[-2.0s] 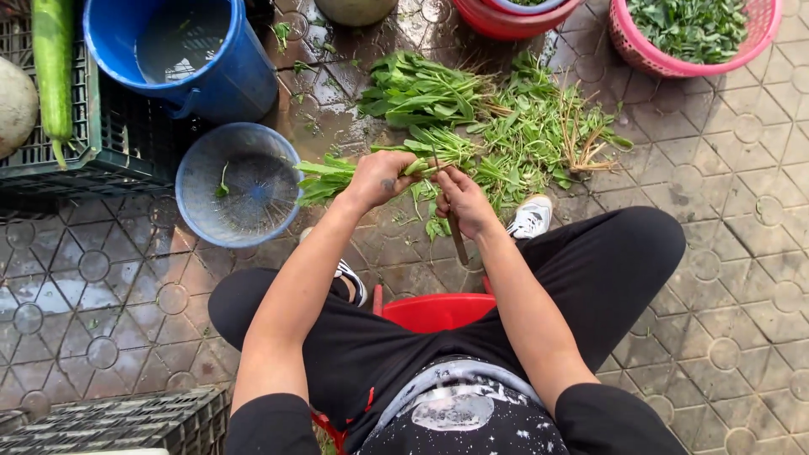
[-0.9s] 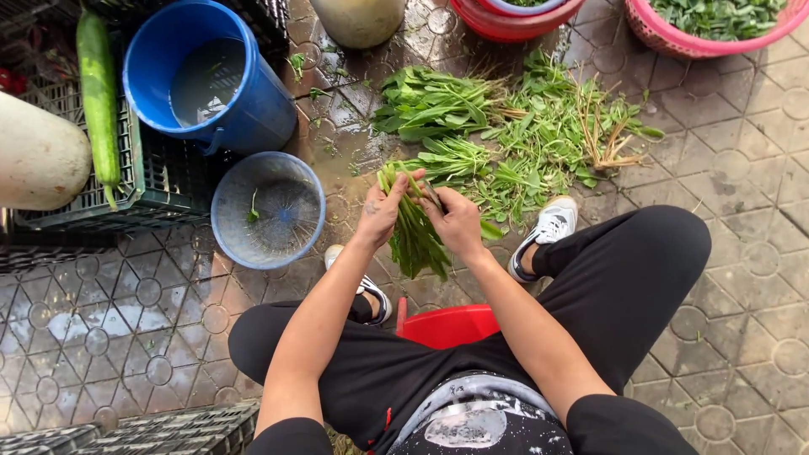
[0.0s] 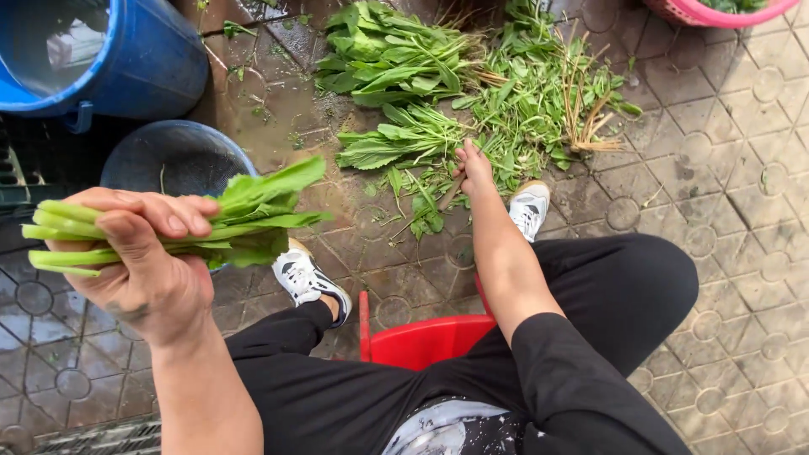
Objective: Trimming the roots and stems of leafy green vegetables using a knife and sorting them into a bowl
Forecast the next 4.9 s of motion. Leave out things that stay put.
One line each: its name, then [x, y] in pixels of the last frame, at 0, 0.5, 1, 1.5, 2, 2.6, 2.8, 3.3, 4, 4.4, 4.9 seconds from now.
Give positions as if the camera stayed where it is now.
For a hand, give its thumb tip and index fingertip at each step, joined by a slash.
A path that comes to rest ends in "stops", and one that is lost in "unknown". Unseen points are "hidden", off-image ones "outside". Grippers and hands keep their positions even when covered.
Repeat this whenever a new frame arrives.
knife with wooden handle: [456, 185] [459, 184] [453, 241] [453, 234] [437, 252] [394, 239] [431, 227] [458, 146] [472, 214] [461, 231] [436, 246]
bunch of trimmed leafy greens: [183, 227] [274, 225] [345, 251] [353, 276] [373, 255] [370, 260] [339, 256] [221, 225] [308, 211] [357, 240] [354, 269]
left hand: [121, 211]/[133, 206] [365, 191]/[362, 185] [398, 220]/[396, 216] [405, 244]/[399, 235] [392, 198]/[387, 196] [367, 197]/[377, 199] [329, 209]/[345, 219] [172, 224]/[184, 214] [405, 215]/[403, 204] [400, 223]/[395, 214] [402, 244]/[391, 237]
right hand: [466, 140]/[463, 146] [444, 152]/[448, 159] [459, 200]/[427, 187] [435, 202]/[431, 188] [410, 222]/[414, 196] [379, 237]/[377, 222] [407, 199]/[406, 191] [463, 149]/[462, 140] [440, 192]/[438, 190] [473, 184]/[434, 182] [444, 195]/[436, 178]

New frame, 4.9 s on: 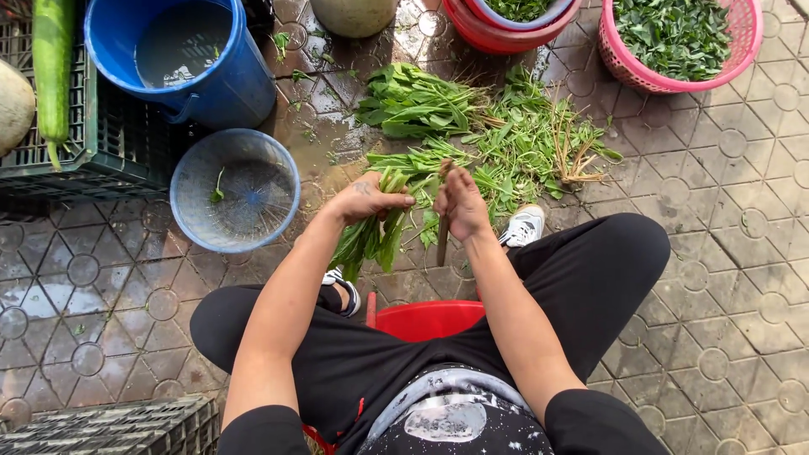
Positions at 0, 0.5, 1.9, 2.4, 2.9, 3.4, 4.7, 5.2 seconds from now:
knife with wooden handle: [444, 217] [440, 209] [485, 152] [473, 177] [447, 219] [452, 216] hidden [474, 170]
bunch of trimmed leafy greens: [374, 220] [387, 220] [293, 115] [348, 161] [367, 201] [388, 216] [389, 179] [326, 111]
left hand: [415, 201]/[407, 198] [405, 166]/[405, 171] [295, 108]/[293, 104] [419, 163]/[417, 154] [408, 185]/[407, 191] [425, 182]/[421, 189] [400, 141]/[409, 164] [338, 82]/[347, 89]
right hand: [453, 172]/[447, 159] [409, 193]/[412, 180] [482, 161]/[479, 161] [449, 160]/[446, 153] [437, 176]/[428, 165] [454, 167]/[447, 172] [428, 133]/[394, 124] [456, 173]/[458, 173]

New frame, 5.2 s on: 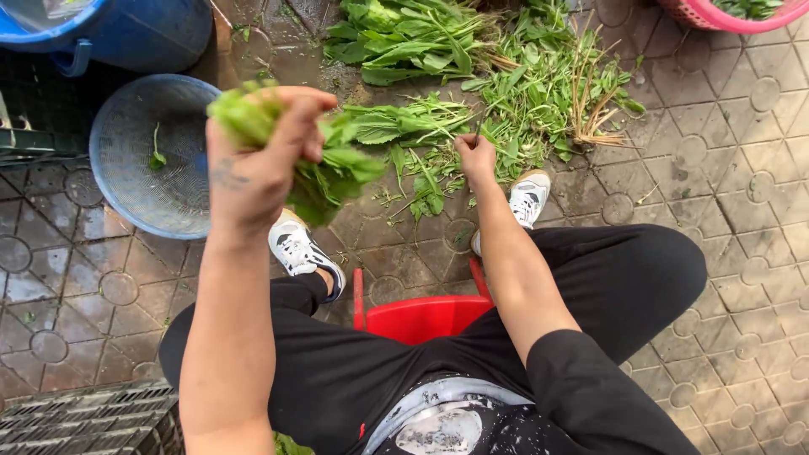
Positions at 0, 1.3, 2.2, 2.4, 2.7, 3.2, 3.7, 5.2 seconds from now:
knife with wooden handle: [478, 139] [438, 224] [444, 212] [448, 194] [454, 158] [461, 119] [488, 157] [479, 189]
bunch of trimmed leafy greens: [297, 149] [357, 206] [396, 244] [386, 231] [288, 186] [264, 158] [290, 173] [390, 213]
left hand: [313, 105]/[327, 107] [415, 195]/[412, 196] [407, 185]/[423, 178] [385, 181]/[401, 177] [244, 183]/[281, 197] [252, 163]/[270, 184] [385, 151]/[388, 157] [443, 196]/[424, 199]
right hand: [456, 142]/[459, 140] [439, 173]/[434, 158] [405, 208]/[404, 196] [423, 178]/[422, 169] [494, 145]/[492, 143] [468, 132]/[467, 128] [443, 139]/[447, 136] [440, 180]/[439, 165]

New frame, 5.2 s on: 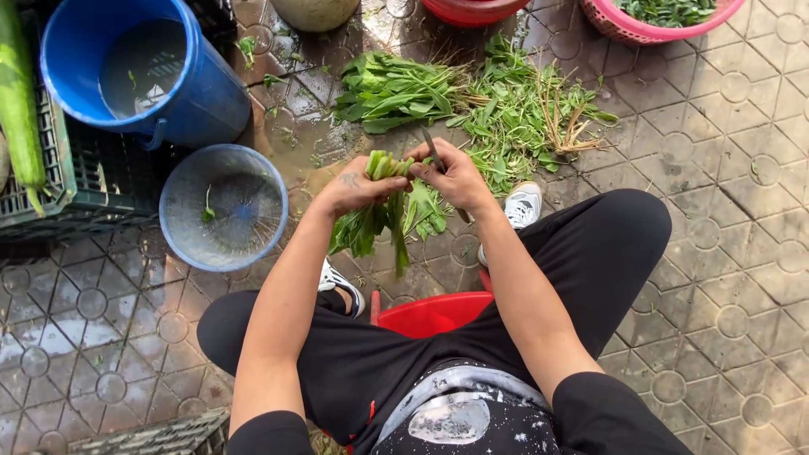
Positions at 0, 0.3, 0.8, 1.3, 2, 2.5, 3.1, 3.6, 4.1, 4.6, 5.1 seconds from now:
knife with wooden handle: [444, 173] [434, 163] [489, 157] [466, 169] [455, 177] [434, 203] [419, 212] [406, 188] [451, 234] [415, 220] [469, 194]
bunch of trimmed leafy greens: [373, 200] [366, 200] [332, 185] [322, 192] [338, 198] [331, 180] [379, 215] [388, 224] [198, 148] [196, 136] [226, 156]
left hand: [413, 180]/[400, 186] [408, 185]/[398, 193] [356, 141]/[355, 160] [379, 166]/[375, 162] [398, 187]/[396, 182] [388, 186]/[384, 184] [382, 154]/[382, 152] [367, 157]/[382, 164] [147, 123]/[153, 126] [148, 102]/[160, 117] [191, 137]/[192, 133]
right hand: [410, 169]/[408, 158] [412, 167]/[415, 165] [471, 129]/[468, 130] [436, 158]/[439, 154] [425, 170]/[427, 161] [419, 169]/[414, 165] [386, 185]/[388, 176] [386, 189]/[380, 179] [445, 198]/[442, 203] [411, 226]/[418, 226] [462, 175]/[463, 166]

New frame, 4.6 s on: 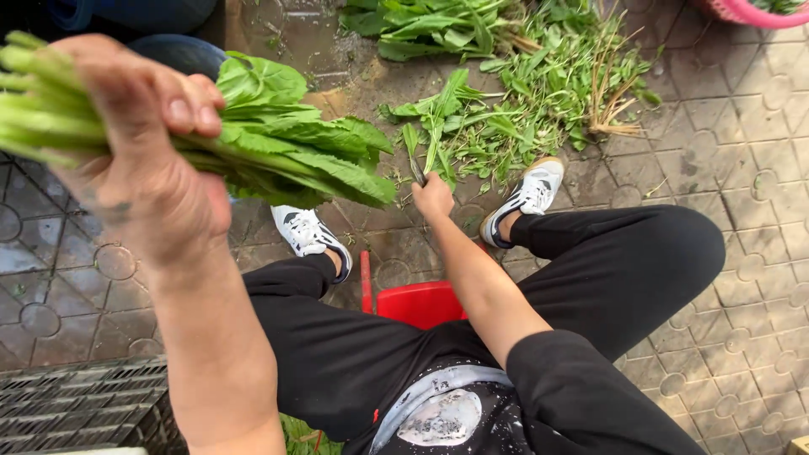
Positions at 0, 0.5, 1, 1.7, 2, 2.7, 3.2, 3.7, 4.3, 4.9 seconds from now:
knife with wooden handle: [421, 181] [487, 162] [523, 106] [494, 204] [466, 207] [477, 207] [470, 187] [459, 157] [489, 30] outside
bunch of trimmed leafy greens: [202, 126] [258, 151] [304, 130] [383, 184] [388, 213] [424, 219] [435, 230] [433, 263] [344, 148] outside
left hand: [110, 65]/[127, 75] [198, 136]/[185, 102] [333, 100]/[314, 81] [448, 163]/[444, 157] [446, 179]/[441, 177] [440, 140]/[438, 137] [454, 156]/[443, 158] [489, 212]/[488, 197] [439, 162]/[267, 30] [271, 9]/outside
right hand: [416, 187]/[422, 187] [484, 139]/[487, 126] [518, 118]/[516, 115] [512, 151]/[480, 136] [487, 139]/[474, 133] [438, 184]/[438, 172] [476, 157]/[459, 135] [433, 177]/[430, 147] [337, 14]/[379, 29] outside

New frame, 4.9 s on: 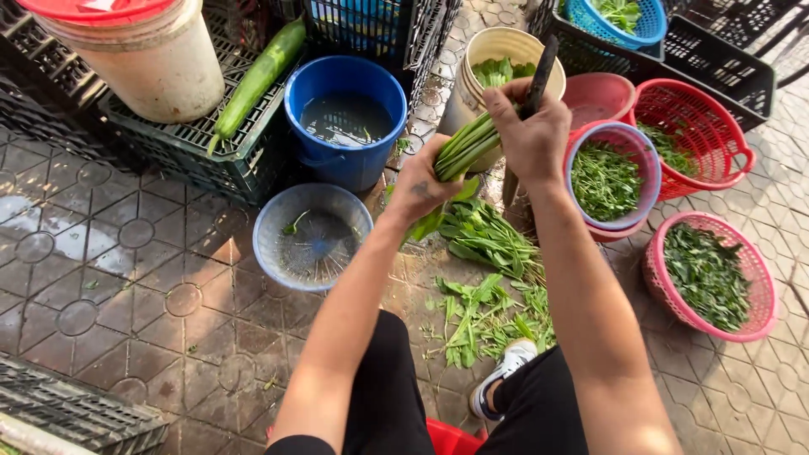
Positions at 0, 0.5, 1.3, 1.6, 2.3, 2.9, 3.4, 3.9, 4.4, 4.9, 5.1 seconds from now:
knife with wooden handle: [526, 120] [386, 267] [390, 266] [375, 256] [343, 295] [359, 258] [415, 266] [455, 285] [505, 308] [567, 337] [563, 346]
bunch of trimmed leafy greens: [458, 154] [301, 266] [343, 254] [342, 256] [337, 249] stops
single leafy green sprig: hidden hidden hidden hidden hidden hidden hidden hidden [504, 297] [536, 304] [516, 291]
left hand: [462, 183]/[457, 162] [318, 262]/[307, 253] [354, 253]/[346, 244] [354, 259]/[341, 246] [350, 249]/[329, 234] [344, 238]/[330, 229] [349, 246]/[339, 224] [263, 344]/[253, 322] [505, 266]/[508, 239] [539, 316]/[541, 307] [526, 298]/[526, 300]
right hand: [486, 94]/[492, 102] [362, 227]/[373, 223] [377, 248]/[381, 246] [364, 242]/[365, 245] [341, 265]/[339, 275] [349, 239]/[348, 236] [404, 251]/[398, 246] [449, 352]/[460, 358] [499, 309]/[500, 305] [580, 297]/[570, 307] [600, 316]/[555, 302]

